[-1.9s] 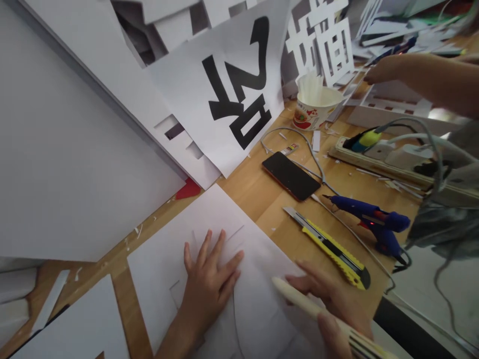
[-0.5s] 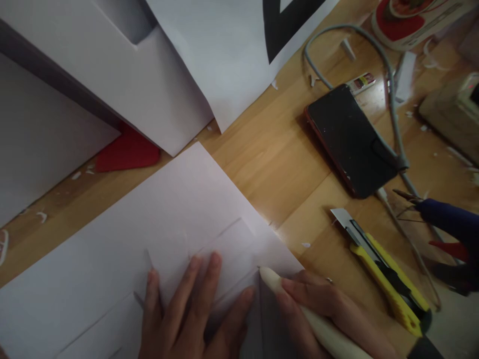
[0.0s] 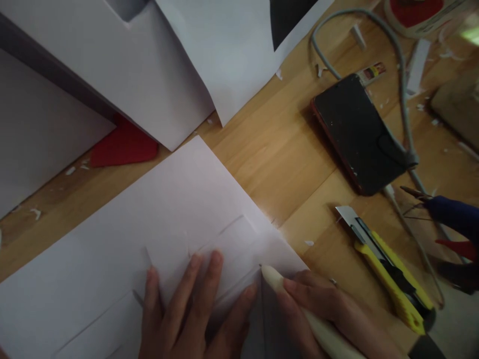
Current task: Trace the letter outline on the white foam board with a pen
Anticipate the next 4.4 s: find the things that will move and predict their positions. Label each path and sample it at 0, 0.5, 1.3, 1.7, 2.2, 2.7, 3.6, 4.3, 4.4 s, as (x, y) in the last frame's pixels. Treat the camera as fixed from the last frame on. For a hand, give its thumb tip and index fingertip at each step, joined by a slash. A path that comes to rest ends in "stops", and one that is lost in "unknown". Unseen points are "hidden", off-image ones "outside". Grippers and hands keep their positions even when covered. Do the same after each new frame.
cream multicolor ballpoint pen: hidden (326, 338) outside outside outside outside outside outside outside
left hand: (240, 314)/(259, 289) (241, 316)/(259, 291) (246, 342)/(258, 304) (240, 338)/(255, 302) (242, 340)/(252, 300) (244, 344)/(254, 302) (243, 349)/(253, 306) (243, 341)/(250, 297) (243, 339)/(249, 296)

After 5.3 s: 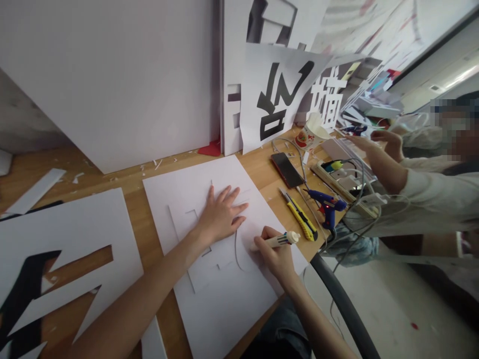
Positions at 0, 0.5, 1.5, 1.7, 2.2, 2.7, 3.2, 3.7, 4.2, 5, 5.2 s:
cream multicolor ballpoint pen: (275, 241) (275, 240) (277, 239) (279, 240) (270, 233) (272, 232) (279, 228) (283, 234) (275, 231) stops
left hand: (244, 217)/(248, 205) (250, 229)/(248, 205) unknown
right hand: (257, 238)/(267, 248) (257, 238)/(267, 247) (260, 237)/(270, 246) (261, 236)/(270, 246) (258, 239)/(269, 243) (261, 237)/(272, 241) (267, 232)/(279, 238) (262, 227)/(274, 240) (256, 227)/(268, 238) (256, 232)/(269, 235) (258, 231)/(271, 235)

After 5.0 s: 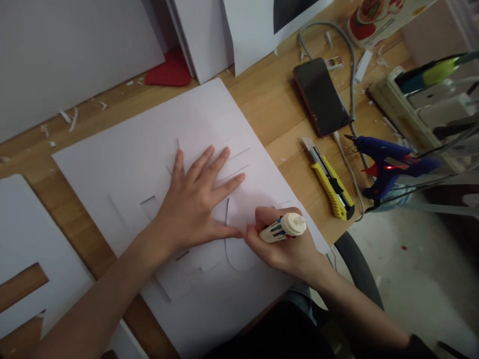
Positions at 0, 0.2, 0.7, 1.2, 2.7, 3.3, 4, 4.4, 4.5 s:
cream multicolor ballpoint pen: (275, 230) (278, 232) (303, 219) (314, 214) (298, 242) (291, 247) (287, 229) (285, 234) (290, 235)
right hand: (253, 228)/(275, 239) (255, 227)/(277, 239) (274, 214)/(294, 231) (282, 207)/(300, 225) (255, 229)/(278, 248) (251, 230)/(272, 251) (249, 225)/(269, 241) stops

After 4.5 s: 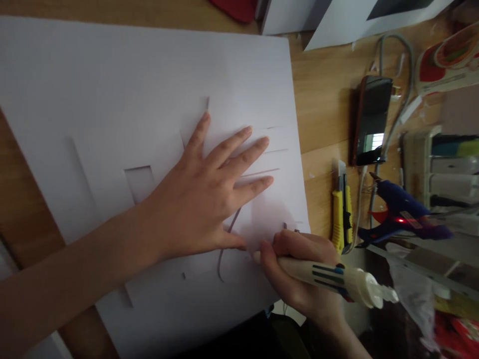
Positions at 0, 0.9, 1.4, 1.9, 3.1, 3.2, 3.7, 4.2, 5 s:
cream multicolor ballpoint pen: (316, 274) (352, 273) (356, 290) (357, 294) (320, 300) (319, 301) (318, 301) (324, 299) (324, 269)
right hand: (264, 242)/(287, 272) (293, 233)/(312, 262) (305, 237)/(312, 266) (303, 238)/(310, 260) (289, 235)/(295, 264) (288, 236)/(296, 266) (288, 235)/(295, 267) (287, 238)/(296, 273) (284, 234)/(303, 269)

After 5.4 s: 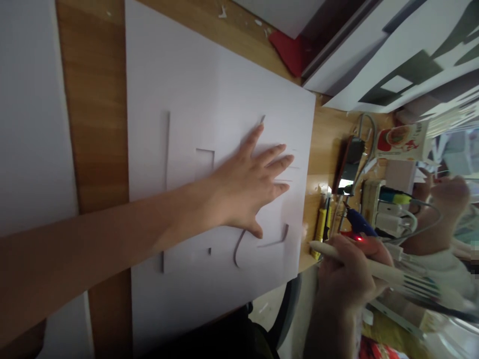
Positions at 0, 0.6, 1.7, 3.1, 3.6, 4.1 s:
cream multicolor ballpoint pen: (328, 262) (340, 271) (352, 286) (309, 270) (302, 271) (300, 268)
left hand: (262, 232)/(287, 188) (263, 233)/(287, 186) (272, 235)/(287, 187) (273, 230)/(290, 184) (277, 224)/(290, 185) (274, 229)/(289, 184)

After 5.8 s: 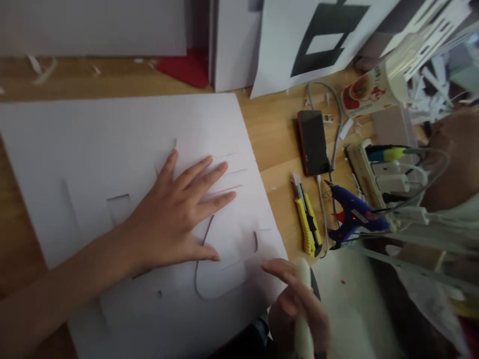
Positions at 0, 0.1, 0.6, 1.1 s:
cream multicolor ballpoint pen: (303, 324) (291, 339) (273, 336) (270, 347)
left hand: (224, 250)/(234, 194) (220, 256)/(234, 195) (230, 224)/(236, 173) (202, 214)/(230, 155)
right hand: (283, 302)/(283, 271) (262, 305)/(262, 282) (271, 304)/(257, 290) (263, 316)/(248, 304)

